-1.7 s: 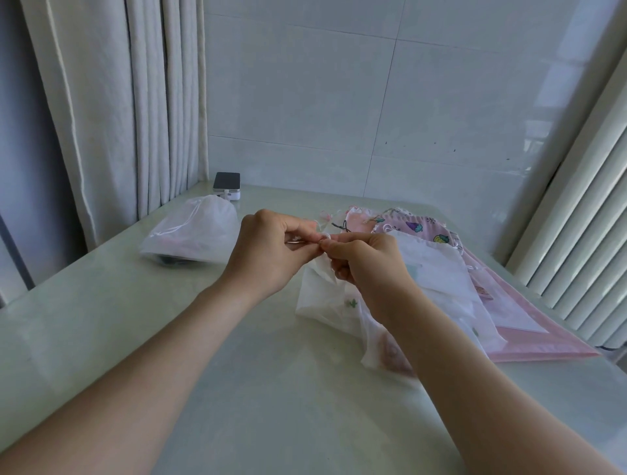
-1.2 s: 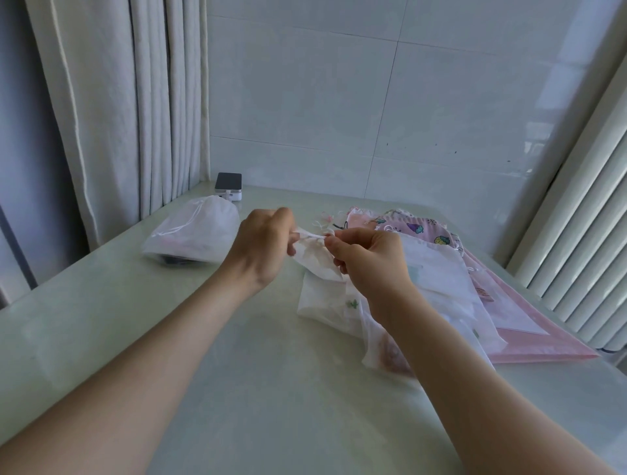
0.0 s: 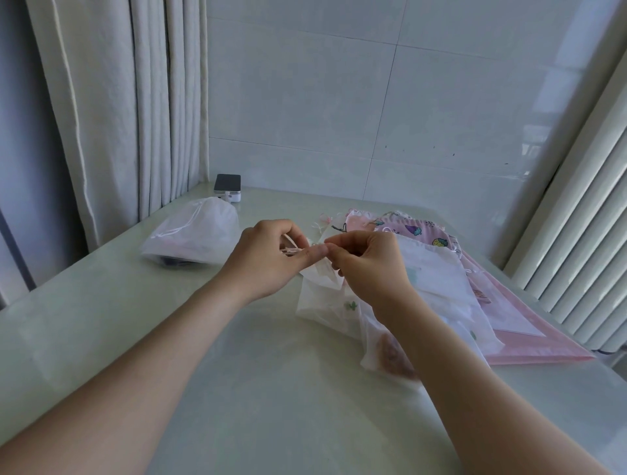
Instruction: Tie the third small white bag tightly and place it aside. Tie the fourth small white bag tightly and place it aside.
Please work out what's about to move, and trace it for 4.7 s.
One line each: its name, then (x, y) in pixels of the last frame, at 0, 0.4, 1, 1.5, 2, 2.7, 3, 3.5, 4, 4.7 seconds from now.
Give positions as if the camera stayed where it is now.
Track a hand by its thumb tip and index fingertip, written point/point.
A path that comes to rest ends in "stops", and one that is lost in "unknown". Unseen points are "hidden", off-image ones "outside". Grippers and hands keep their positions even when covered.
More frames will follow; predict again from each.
small white drawstring bag with green patch: (321, 272) (317, 263) (307, 259) (310, 258) (312, 239) (256, 218) (217, 207) (209, 228) (192, 234) (192, 234)
left hand: (329, 246)/(306, 250) (303, 228)/(296, 240) (271, 217)/(271, 228) (265, 221)/(262, 218) (297, 257)/(296, 221) (229, 207)/(220, 191) (196, 217)/(197, 202) (203, 241)/(192, 223) (282, 260)/(296, 262) (306, 279)/(318, 276)
right hand: (329, 246)/(327, 249) (333, 248)/(331, 247) (336, 255)/(338, 259) (348, 248)/(352, 249) (357, 218)/(353, 217) (304, 240)/(297, 221) (261, 243)/(258, 212) (252, 254)/(243, 230) (335, 243)/(318, 237) (386, 260)/(375, 241)

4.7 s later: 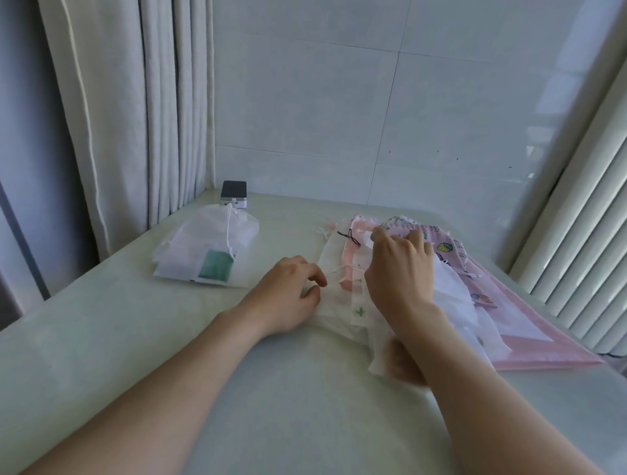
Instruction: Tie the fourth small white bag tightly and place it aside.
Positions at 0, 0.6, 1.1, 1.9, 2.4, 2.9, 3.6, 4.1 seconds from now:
small white drawstring bag with grey-green patch: (443, 279) (305, 243) (307, 256) (312, 246) (305, 249) (307, 256) (299, 261) (308, 262)
left hand: (314, 285)/(325, 282) (273, 256)/(262, 205) (281, 242)/(290, 220) (271, 246)/(285, 237) (242, 236)/(248, 242) (251, 231)/(246, 256) (262, 229)/(259, 238) (273, 260)/(274, 242)
right hand: (392, 266)/(381, 247) (368, 262)/(344, 229) (354, 271)/(341, 234) (361, 249)/(345, 243) (395, 239)/(380, 222) (388, 247)/(377, 225) (336, 265)/(328, 265) (348, 264)/(340, 261)

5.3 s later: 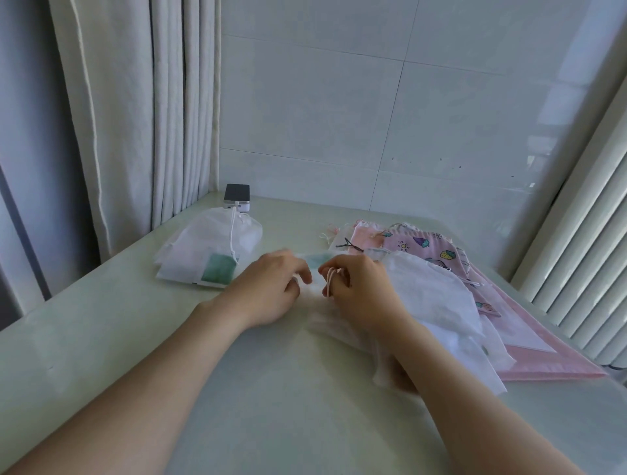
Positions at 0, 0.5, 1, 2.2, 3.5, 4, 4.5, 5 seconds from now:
small white drawstring bag with grey-green patch: (313, 269) (317, 269) (319, 276) (323, 297) (319, 303) (316, 302) (314, 275) (317, 275)
left hand: (292, 280)/(311, 283) (288, 252)/(301, 248) (316, 281)/(315, 250) (315, 279)/(337, 231) (326, 271)/(330, 288) (319, 274)/(322, 282) (310, 286)/(304, 261) (309, 268)/(319, 262)
right hand: (337, 273)/(320, 278) (361, 261)/(358, 264) (351, 256)/(336, 247) (329, 261)/(324, 274) (334, 259)/(332, 226) (312, 273)/(316, 265) (336, 273)/(328, 277) (329, 258)/(319, 270)

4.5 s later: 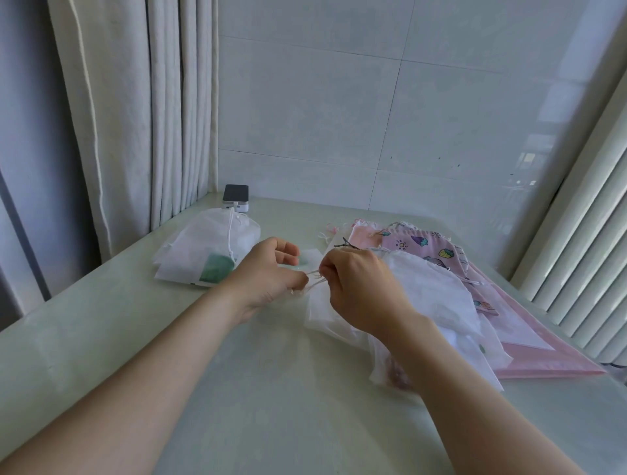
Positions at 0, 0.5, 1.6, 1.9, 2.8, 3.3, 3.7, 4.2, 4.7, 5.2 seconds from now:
small white drawstring bag with grey-green patch: (312, 274) (314, 274) (318, 283) (306, 275) (333, 243) (316, 269) (317, 273) (309, 264) (311, 264) (308, 302)
left hand: (307, 285)/(301, 261) (306, 267)/(316, 262) (309, 263)/(309, 263) (296, 263)/(299, 272) (300, 268)/(295, 275) (308, 264)/(312, 275) (298, 253)/(307, 264) (299, 237)/(299, 252) (285, 232)/(290, 253) (304, 237)/(299, 259)
right hand: (334, 273)/(325, 277) (326, 257)/(316, 269) (324, 258)/(313, 271) (327, 262)/(317, 259) (337, 270)/(323, 268) (327, 267)/(329, 270) (333, 259)/(330, 265) (326, 248)/(328, 260) (332, 259)/(340, 266) (313, 278)/(318, 283)

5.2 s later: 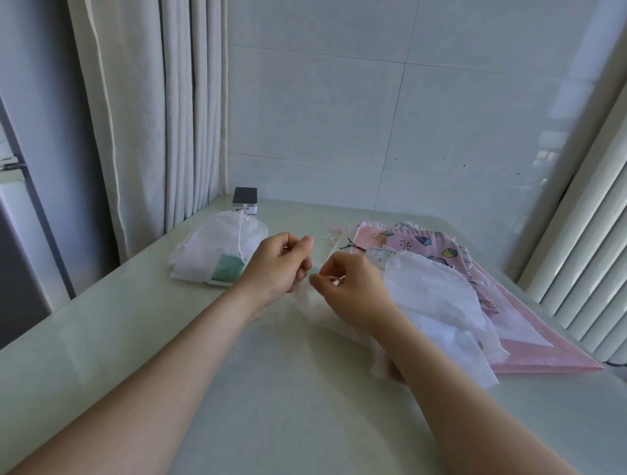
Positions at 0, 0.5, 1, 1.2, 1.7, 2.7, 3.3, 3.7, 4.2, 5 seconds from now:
small white drawstring bag with grey-green patch: (313, 299) (315, 302) (317, 305) (318, 304) (317, 308) (320, 307) (314, 300) (317, 298) (313, 294) (327, 269)
left hand: (309, 238)/(304, 259) (320, 240)/(315, 265) (324, 253)/(311, 268) (321, 257)/(316, 268) (326, 269)/(327, 278) (328, 287)/(324, 296) (317, 261)/(324, 270) (318, 270)/(324, 277) (315, 278)/(300, 248) (328, 264)/(325, 257)
right hand: (318, 277)/(323, 281) (312, 261)/(308, 272) (320, 259)/(316, 268) (332, 257)/(327, 266) (329, 263)/(336, 265) (351, 228)/(338, 247) (312, 273)/(316, 261) (323, 269)/(314, 275) (323, 271)/(317, 277) (330, 260)/(324, 267)

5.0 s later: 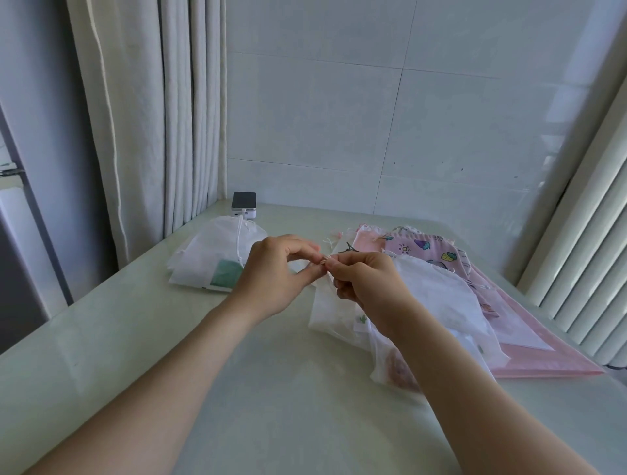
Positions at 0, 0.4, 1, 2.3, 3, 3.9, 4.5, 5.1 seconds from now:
small white drawstring bag with grey-green patch: (326, 274) (321, 272) (326, 278) (315, 269) (324, 279) (316, 275) (314, 256) (279, 249)
left hand: (327, 269)/(324, 261) (291, 246)/(293, 267) (317, 254)/(315, 268) (289, 254)/(288, 263) (319, 271)/(317, 275) (306, 257)/(314, 255) (295, 241)/(296, 244) (239, 231)/(231, 219)
right hand: (329, 264)/(323, 272) (330, 258)/(327, 269) (327, 258)/(325, 267) (345, 269)/(344, 273) (345, 269)/(339, 274) (345, 242)/(343, 247) (344, 243)/(356, 211) (307, 257)/(302, 229)

